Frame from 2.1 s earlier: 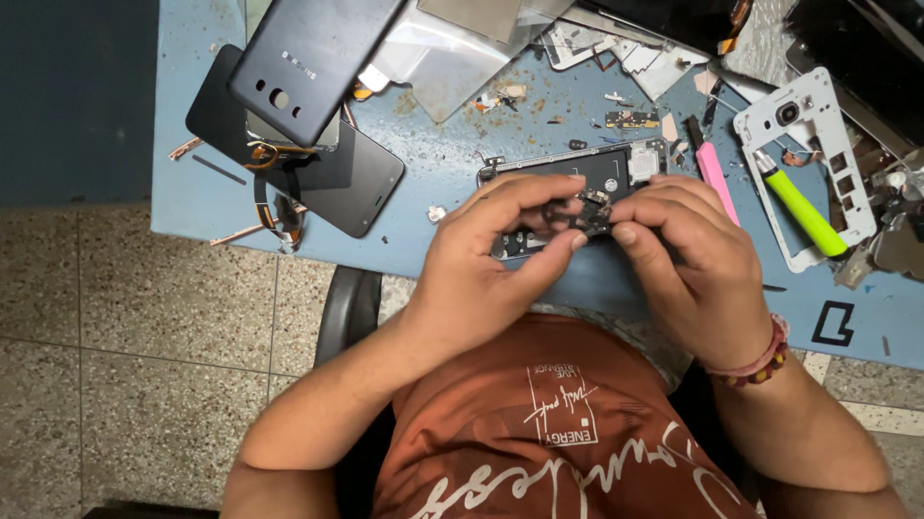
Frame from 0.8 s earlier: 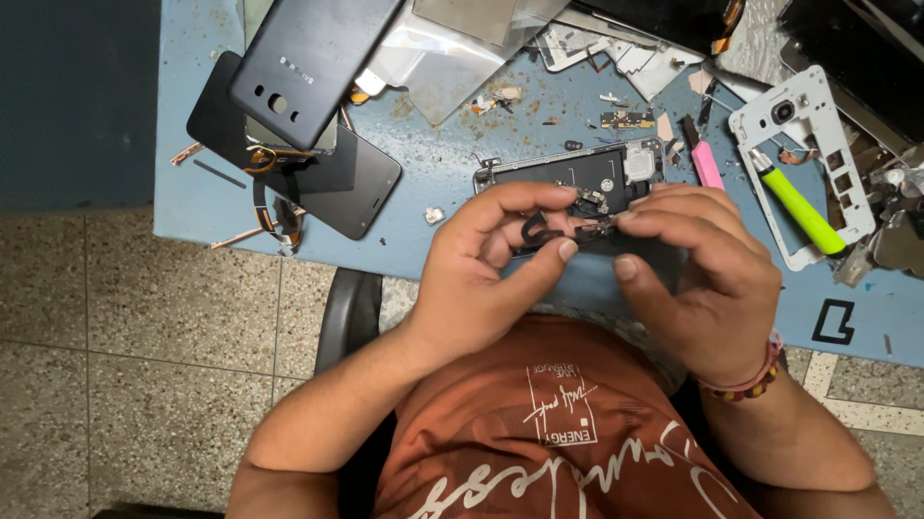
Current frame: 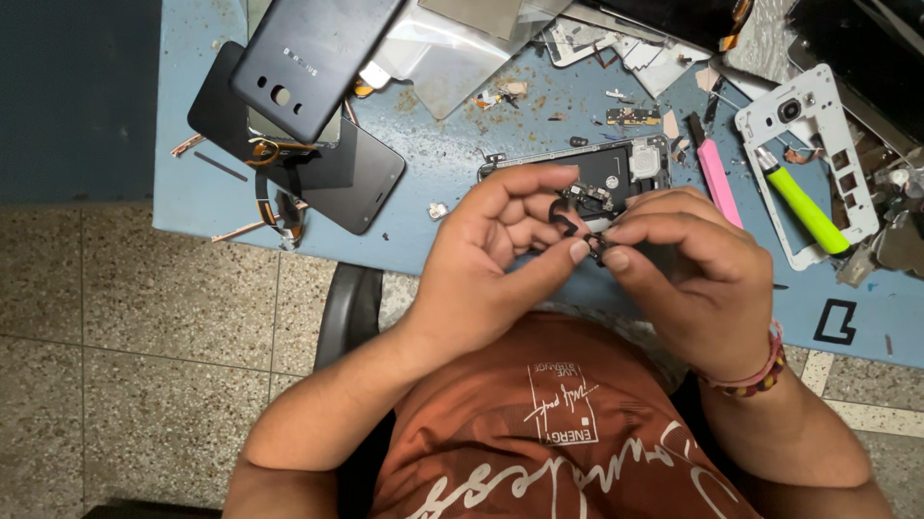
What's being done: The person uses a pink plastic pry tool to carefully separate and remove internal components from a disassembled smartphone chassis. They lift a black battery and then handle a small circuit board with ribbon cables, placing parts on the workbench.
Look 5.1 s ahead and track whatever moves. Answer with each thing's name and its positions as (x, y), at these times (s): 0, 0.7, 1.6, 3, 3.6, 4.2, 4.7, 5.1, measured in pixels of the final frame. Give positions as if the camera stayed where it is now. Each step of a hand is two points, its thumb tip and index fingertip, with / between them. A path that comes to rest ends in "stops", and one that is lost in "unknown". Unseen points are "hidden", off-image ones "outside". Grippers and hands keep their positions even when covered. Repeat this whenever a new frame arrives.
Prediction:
small black flex cable assembly: (580, 231) (589, 237) (598, 256) (585, 240) (597, 240) (594, 244) (581, 243) (583, 245)
left hand: (575, 253)/(571, 176) (583, 265)/(574, 181) (575, 271)/(556, 182) (568, 256)/(566, 183) (577, 262)/(583, 227) (587, 283)/(577, 177) (581, 267)/(589, 231) (575, 264)/(577, 245)
right hand: (609, 252)/(619, 235) (607, 244)/(623, 235) (600, 263)/(631, 252) (591, 246)/(607, 235) (604, 265)/(620, 226) (607, 257)/(618, 237) (601, 251)/(616, 227) (603, 249)/(624, 226)

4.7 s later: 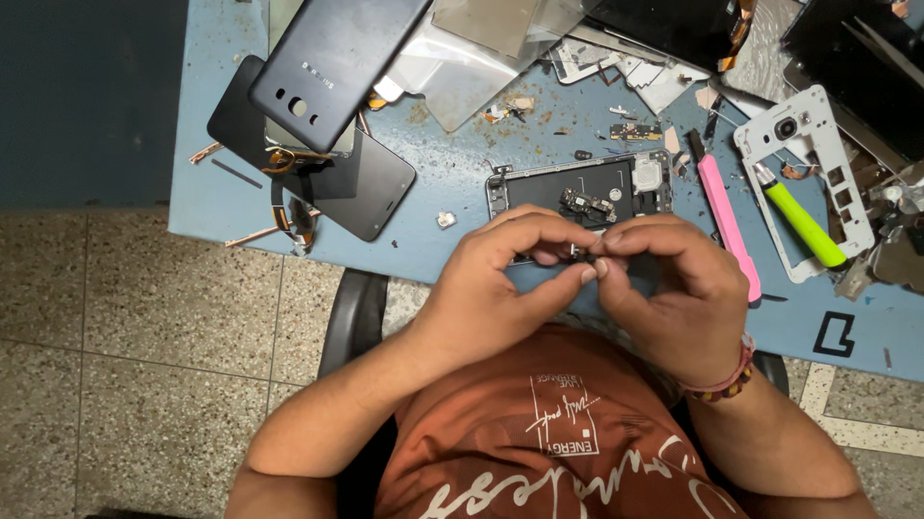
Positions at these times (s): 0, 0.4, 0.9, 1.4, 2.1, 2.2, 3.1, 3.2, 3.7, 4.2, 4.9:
small black flex cable assembly: (583, 254) (585, 256) (587, 258) (591, 263) (591, 261) (591, 263) (589, 267) (589, 265) (584, 253) (564, 255) (564, 252)
left hand: (583, 278)/(592, 242) (578, 274)/(580, 256) (574, 262)/(582, 255) (569, 259)/(587, 251) (574, 264)/(589, 255) (576, 267)/(590, 257) (576, 283)/(591, 259) (576, 280)/(591, 255) (575, 281)/(585, 236) (571, 281)/(568, 209) (570, 274)/(554, 198)
right hand: (603, 262)/(618, 239) (605, 261)/(626, 239) (608, 266)/(629, 245) (601, 271)/(615, 257) (602, 267)/(613, 246) (601, 267)/(613, 248) (628, 250)/(608, 253) (627, 249)/(606, 252) (618, 252)/(608, 245) (601, 264)/(598, 253) (583, 265)/(592, 251)

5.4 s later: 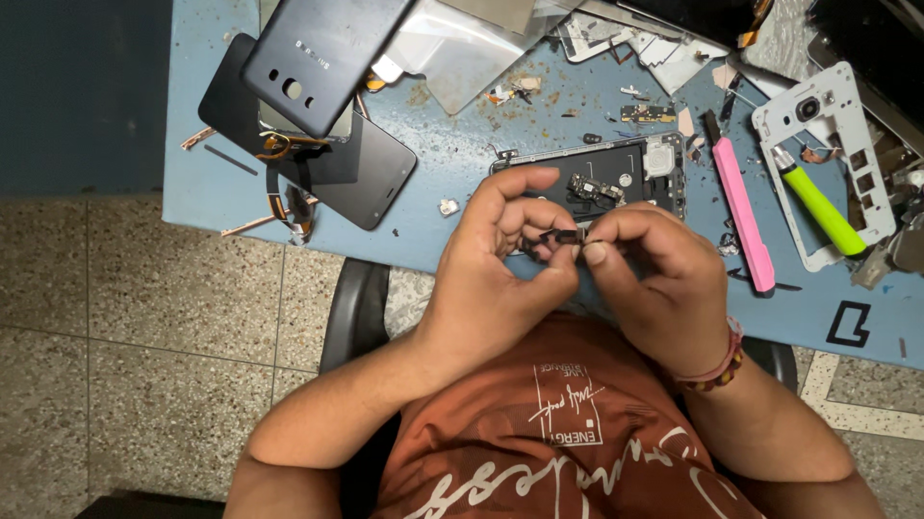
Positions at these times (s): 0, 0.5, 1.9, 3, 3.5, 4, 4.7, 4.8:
small black flex cable assembly: (569, 238) (574, 234) (568, 232) (573, 247) (587, 251) (586, 268) (597, 252) (599, 251)
left hand: (575, 260)/(554, 177) (574, 263)/(569, 186) (560, 245)/(578, 211) (556, 261)/(591, 207) (573, 270)/(599, 222) (575, 282)/(603, 243) (570, 273)/(594, 228) (570, 275)/(593, 229)
right hand: (593, 248)/(596, 238) (613, 236)/(599, 242) (507, 434)/(470, 364) (601, 263)/(632, 248) (607, 253)/(626, 241) (597, 260)/(619, 251) (600, 264)/(621, 262) (602, 264)/(622, 262)

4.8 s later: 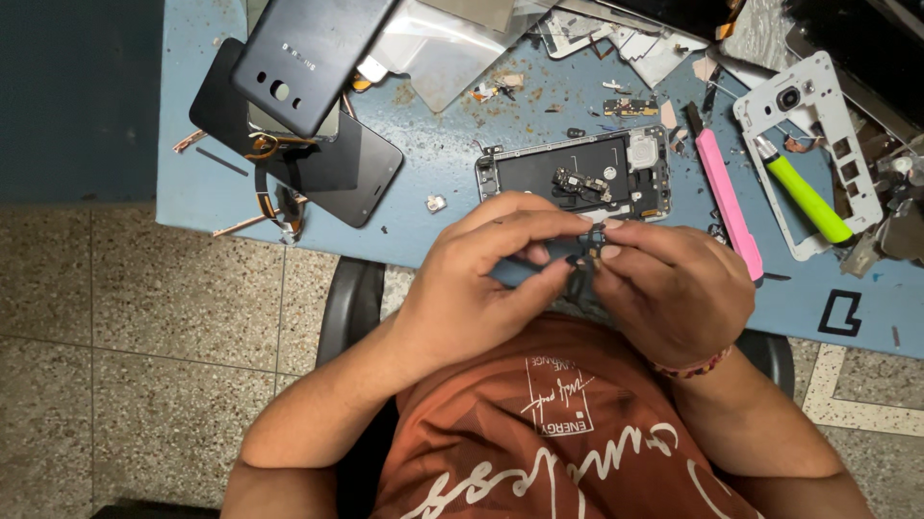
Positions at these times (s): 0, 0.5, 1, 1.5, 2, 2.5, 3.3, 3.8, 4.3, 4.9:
small black flex cable assembly: (589, 247) (590, 244) (589, 245) (592, 251) (590, 244) (583, 246) (556, 236) (581, 247) (585, 248) (582, 241)
left hand: (560, 270)/(581, 223) (562, 264)/(580, 232) (566, 268)/(579, 234) (570, 269)/(590, 240) (573, 269)/(580, 226) (562, 260)/(558, 207) (540, 244)/(518, 201) (562, 261)/(541, 218) (568, 267)/(553, 211) (560, 257)/(538, 215)
right hand: (595, 260)/(613, 257) (597, 264)/(608, 252) (630, 241)/(659, 216) (615, 248)/(652, 228) (613, 248)/(660, 230) (605, 255)/(654, 233) (616, 241)/(650, 218) (597, 262)/(629, 217) (602, 257)/(651, 221) (597, 249)/(654, 219)

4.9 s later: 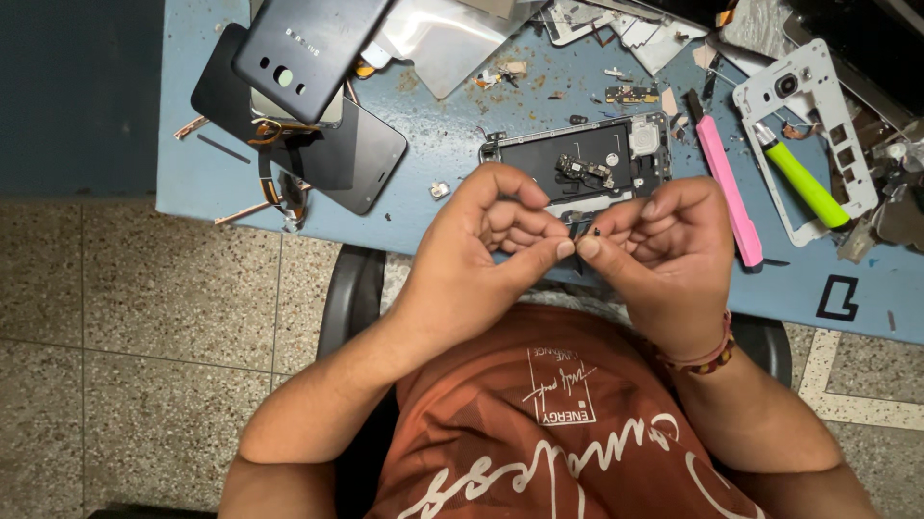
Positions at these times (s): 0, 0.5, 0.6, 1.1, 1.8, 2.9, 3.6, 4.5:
small black flex cable assembly: (582, 232) (587, 231) (586, 231) (538, 241) (543, 239) (523, 206) (528, 209) (533, 213)
open smartphone chassis: (575, 166) (575, 166) (575, 166) (575, 166) (596, 177) (658, 120) stops
left hand: (561, 247)/(539, 206) (569, 257)/(544, 236) (571, 257)/(545, 234) (535, 239)/(520, 213) (534, 244)/(540, 188) (520, 211)/(513, 183) (528, 216)/(524, 192) (529, 217)/(531, 181)
right hand: (597, 240)/(653, 210) (607, 234)/(654, 200) (606, 234)/(653, 201) (583, 252)/(622, 174) (604, 237)/(601, 129) (562, 246)/(550, 202) (555, 253)/(537, 197) (831, 216)/(838, 200)

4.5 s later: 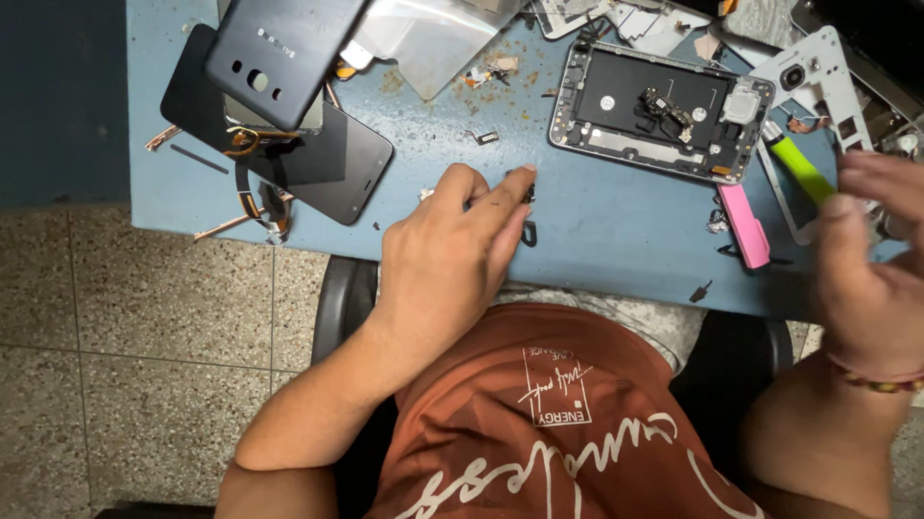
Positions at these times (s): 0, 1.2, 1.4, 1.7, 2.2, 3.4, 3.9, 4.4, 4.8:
pink utility knife: (738, 212) (737, 213) (739, 222) (763, 221) (792, 212) (767, 311) (671, 300) (630, 298) (627, 297)
left hand: (524, 216)/(526, 179) (530, 212)/(528, 190) (529, 214)/(525, 193) (529, 211)/(521, 187) (527, 213)/(515, 177) (532, 234)/(530, 196) (536, 232)/(534, 194) stops
right hand: (835, 206)/(842, 189) (716, 218)/(755, 204) (723, 229)/(755, 213) (747, 231)/(776, 214) (794, 244)/(822, 222) (755, 311)/(773, 300) (619, 276)/(616, 270) (582, 270)/(584, 265) (583, 271)/(582, 265)

